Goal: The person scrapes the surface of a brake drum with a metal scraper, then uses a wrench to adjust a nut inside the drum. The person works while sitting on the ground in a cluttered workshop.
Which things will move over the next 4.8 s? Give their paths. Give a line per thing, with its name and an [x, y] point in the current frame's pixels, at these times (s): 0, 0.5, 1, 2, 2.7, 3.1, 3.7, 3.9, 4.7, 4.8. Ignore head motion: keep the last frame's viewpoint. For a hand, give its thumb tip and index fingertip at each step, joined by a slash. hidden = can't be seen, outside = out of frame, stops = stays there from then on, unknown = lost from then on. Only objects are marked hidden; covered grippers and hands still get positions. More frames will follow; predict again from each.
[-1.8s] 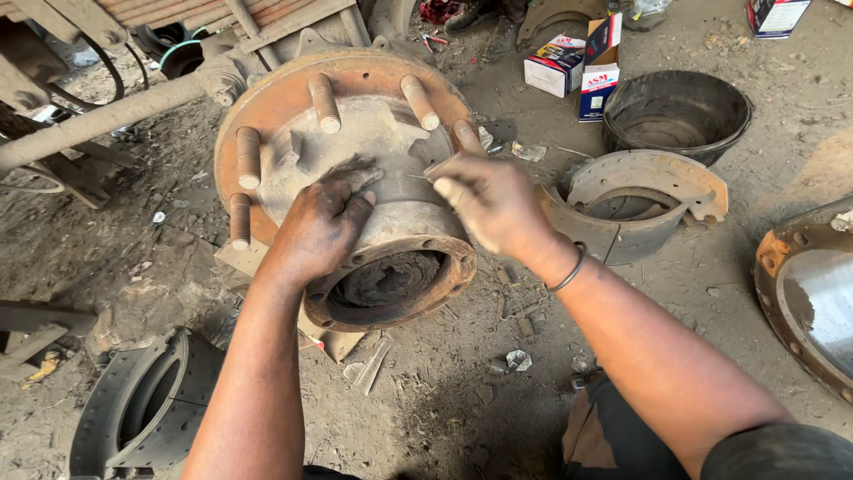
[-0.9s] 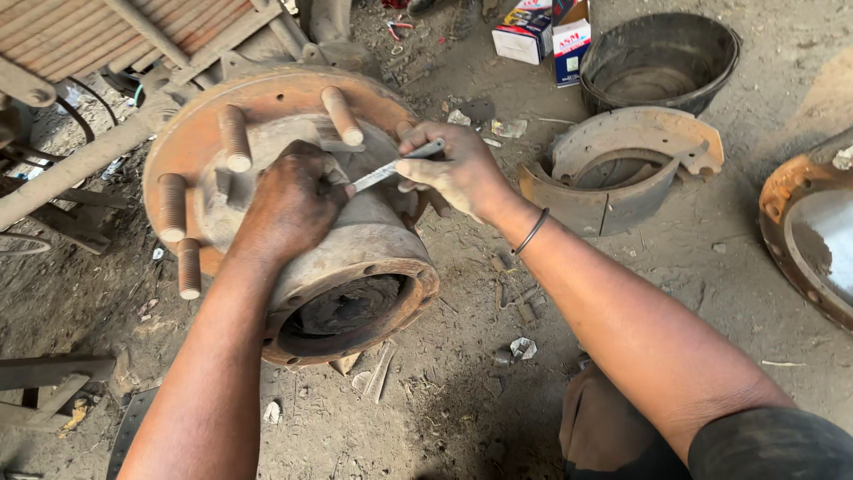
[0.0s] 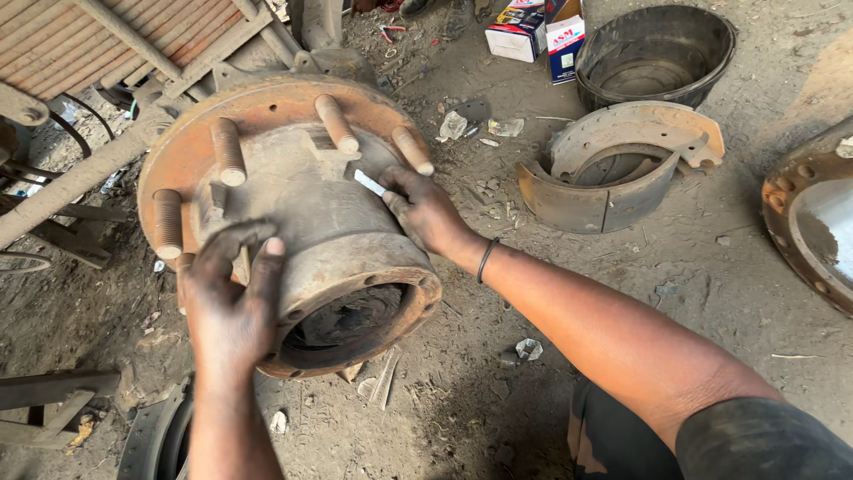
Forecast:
flat metal scraper blade: [373, 185] [372, 188] [368, 187] [382, 217] [363, 190] [370, 213] [364, 210] [351, 186] [369, 218] [357, 192]
left hand: [278, 240]/[270, 224] [299, 248]/[293, 230] [320, 216]/[313, 198] [316, 215]/[315, 190] [317, 213]/[314, 188] [315, 211]/[314, 189] [313, 211]/[310, 196] [312, 211]/[312, 184] stops
right hand: [381, 195]/[380, 186] [384, 205]/[371, 186] [395, 208]/[382, 192] [394, 227]/[375, 213] [387, 203]/[371, 187] [383, 220]/[359, 207] [382, 216]/[360, 204] [383, 202]/[363, 185] [378, 225]/[354, 211] [378, 203]/[357, 191]

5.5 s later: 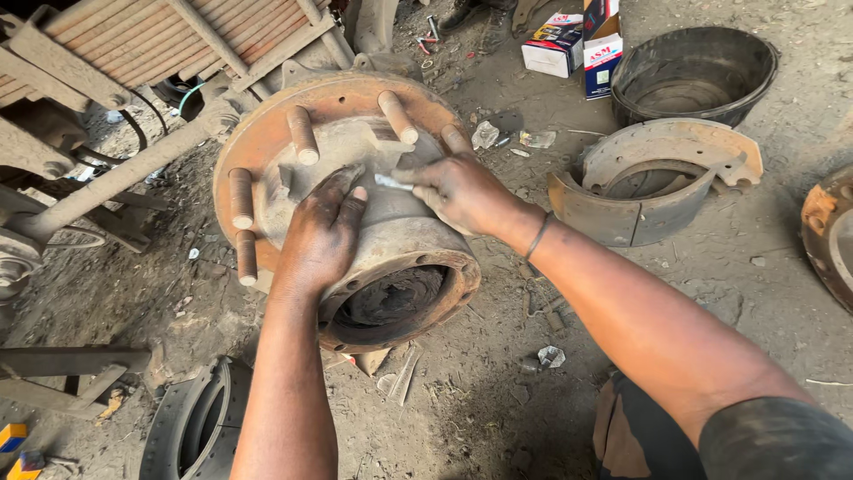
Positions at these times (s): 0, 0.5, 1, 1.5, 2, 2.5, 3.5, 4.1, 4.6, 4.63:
flat metal scraper blade: [393, 183] [400, 195] [406, 210] [392, 181] [389, 175] [387, 172] [383, 206] [387, 169] [380, 199] [379, 192]
left hand: [360, 190]/[354, 171] [361, 191]/[355, 173] [361, 190]/[358, 170] [362, 190]/[360, 171] [355, 184]/[343, 164] [355, 185]/[350, 163] [351, 184]/[353, 178] [345, 174]/[347, 163] [323, 210]/[333, 195] [320, 217]/[331, 203]
right hand: [410, 194]/[388, 178] [415, 204]/[392, 187] [418, 215]/[394, 204] [410, 192]/[386, 177] [418, 183]/[389, 171] [409, 179]/[391, 169] [414, 202]/[379, 197] [423, 184]/[379, 176] stops

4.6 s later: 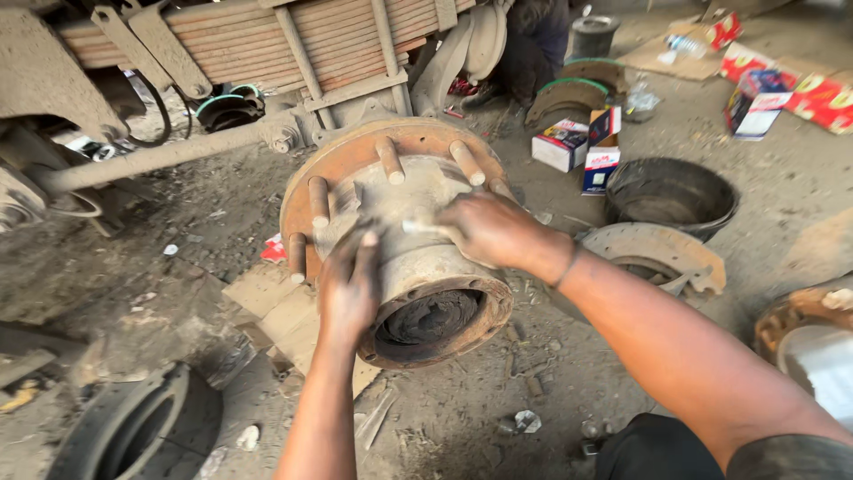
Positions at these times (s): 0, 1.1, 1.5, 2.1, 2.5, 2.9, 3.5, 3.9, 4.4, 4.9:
flat metal scraper blade: [422, 227] [456, 203] [470, 202] [481, 203] [471, 206] [470, 212] [467, 220] [444, 202] [473, 214] [481, 187]
left hand: [372, 236]/[378, 226] [376, 260]/[378, 245] [377, 262]/[377, 246] [372, 265]/[375, 246] [398, 280]/[383, 249] [424, 298]/[391, 251] [417, 298]/[387, 253] stops
right hand: [462, 230]/[429, 218] [463, 218]/[454, 204] [494, 222]/[475, 192] [489, 219]/[488, 209] [485, 220]/[486, 213] [483, 226]/[485, 219] [474, 230]/[462, 212] [464, 221]/[456, 206] [493, 220]/[491, 217] [502, 189]/[500, 189]

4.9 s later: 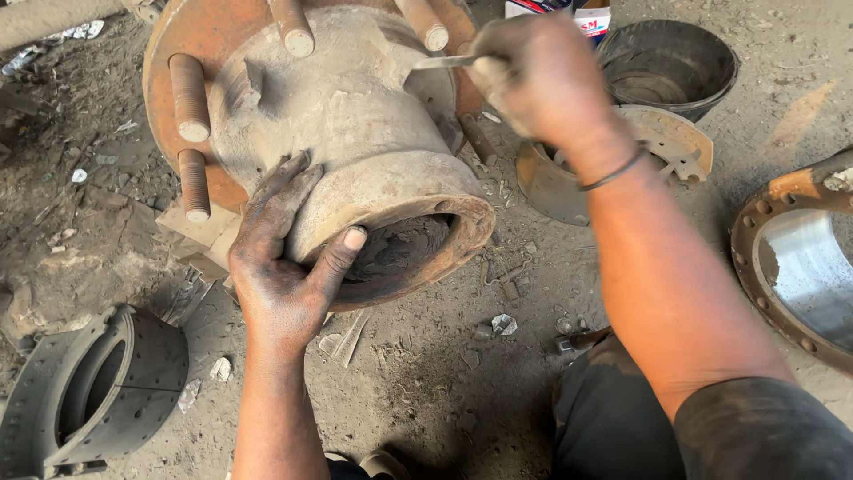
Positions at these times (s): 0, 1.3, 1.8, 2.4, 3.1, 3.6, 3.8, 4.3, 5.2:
flat metal scraper blade: [445, 63] [432, 101] [430, 92] [415, 57] hidden hidden hidden hidden [417, 101]
left hand: [367, 234]/[320, 173] [371, 229]/[320, 171] [368, 227]/[317, 169] [379, 224]/[327, 167] [381, 221]/[327, 163] [386, 223]/[333, 166] [386, 222]/[331, 163] [383, 224]/[330, 163] [372, 224]/[313, 173]
right hand: [474, 64]/[471, 64] [461, 105]/[452, 101] [456, 100]/[453, 98] [446, 82]/[429, 70] [426, 76]/[405, 79] [421, 42]/[407, 29] [433, 44]/[414, 30] [441, 34]/[410, 11] [440, 120]/[429, 95]

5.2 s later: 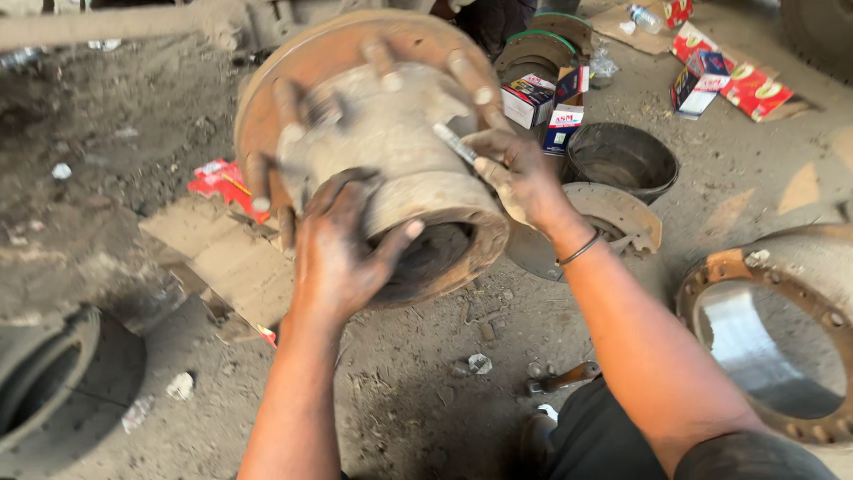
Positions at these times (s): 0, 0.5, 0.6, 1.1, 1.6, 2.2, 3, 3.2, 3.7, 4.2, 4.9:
flat metal scraper blade: [456, 144] [477, 161] [478, 159] [467, 158] [473, 163] [474, 166] [444, 149] [461, 157] [447, 159] [471, 168] [512, 233]
left hand: [419, 228]/[378, 180] [364, 255]/[334, 212] [351, 265]/[322, 228] [411, 253]/[359, 177] [413, 243]/[359, 174] [396, 235]/[341, 171] [410, 237]/[348, 180] [408, 236]/[346, 180] [404, 235]/[342, 185] [386, 227]/[345, 182] [396, 225]/[358, 192]
right hand: [473, 161]/[465, 141] [492, 180]/[485, 154] [495, 179]/[488, 153] [487, 180]/[479, 161] [482, 185]/[478, 164] [487, 188]/[484, 171] [468, 169]/[467, 165] [470, 171]/[469, 161] [467, 179]/[462, 169] [485, 182]/[481, 176] [517, 243]/[504, 231]

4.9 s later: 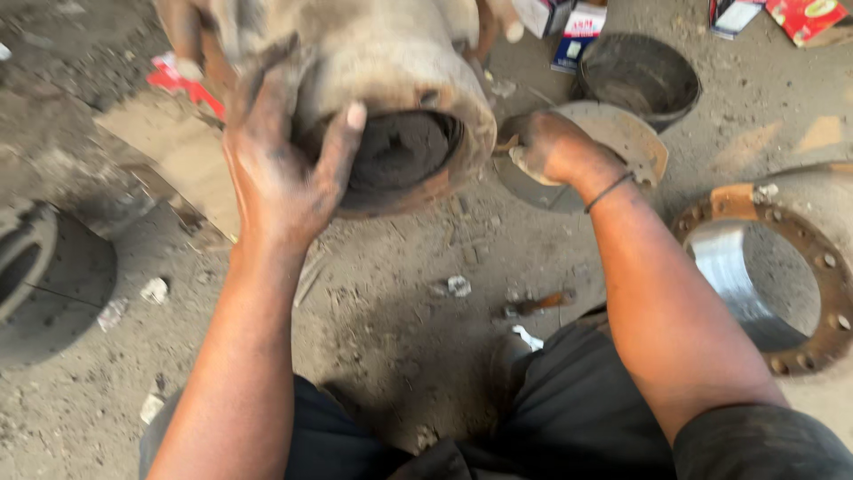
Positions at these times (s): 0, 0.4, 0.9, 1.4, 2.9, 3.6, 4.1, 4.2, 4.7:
flat metal scraper blade: [504, 147] [494, 139] [471, 123] [444, 127] [512, 216] hidden hidden hidden hidden
silver open-end wrench: [528, 339] [528, 339] [528, 339] [528, 339] [528, 339] [528, 339] [539, 317] [534, 316] [547, 319]
left hand: [355, 112]/[306, 63] [337, 128]/[324, 103] [331, 148]/[319, 131] [402, 212]/[388, 177] [475, 253]/[478, 218] [452, 284]/[441, 276] [459, 301]/[451, 292] [459, 300]/[449, 292] [449, 303]/[438, 297]
right hand: [508, 158]/[496, 143] [531, 211]/[513, 208] [510, 152]/[497, 139] [469, 153]/[447, 141] [554, 220]/[551, 217] [572, 336]/[575, 326] [553, 336]/[554, 326] [555, 341]/[550, 326] [558, 336]/[556, 323]

